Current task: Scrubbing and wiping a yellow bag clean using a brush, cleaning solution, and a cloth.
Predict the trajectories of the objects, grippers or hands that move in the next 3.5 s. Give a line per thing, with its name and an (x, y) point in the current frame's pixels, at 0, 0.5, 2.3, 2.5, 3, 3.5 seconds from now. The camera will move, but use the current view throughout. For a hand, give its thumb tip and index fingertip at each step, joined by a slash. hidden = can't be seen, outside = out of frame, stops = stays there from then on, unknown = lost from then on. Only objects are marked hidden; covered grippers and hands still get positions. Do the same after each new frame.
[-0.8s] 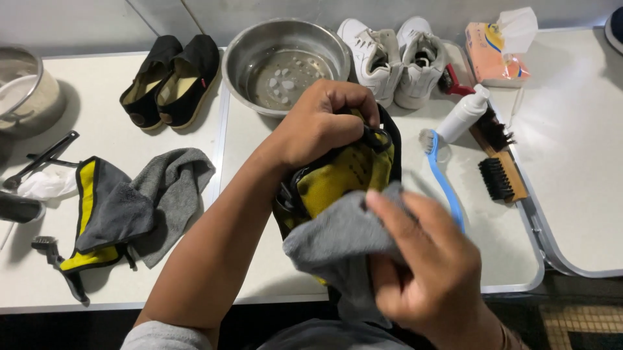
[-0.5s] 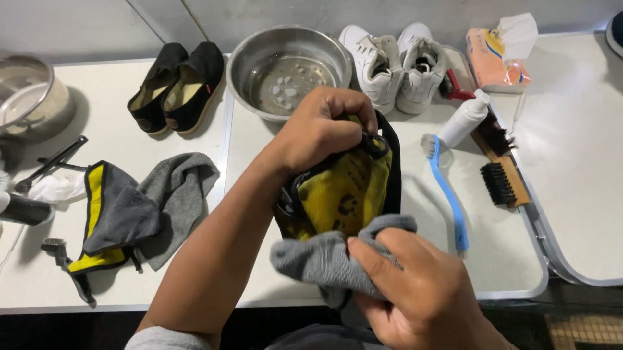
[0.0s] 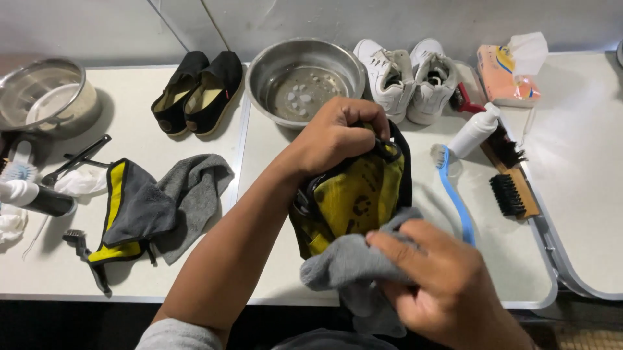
yellow bag with black strap: (352, 199) (353, 204) (349, 210) (350, 211) (352, 213) (355, 218)
large gray wiping cloth: (360, 270) (378, 280) (576, 210) stops
left hand: (367, 141)/(380, 145) (368, 144)/(383, 147) (364, 145)/(379, 146) (364, 144)/(380, 146) (365, 148)/(382, 150) (369, 156)/(386, 156)
right hand: (386, 258)/(374, 229) (404, 274)/(394, 238) (597, 208)/(579, 255) (485, 238)/(487, 218) (343, 291)/(380, 236) (355, 283)/(383, 247)

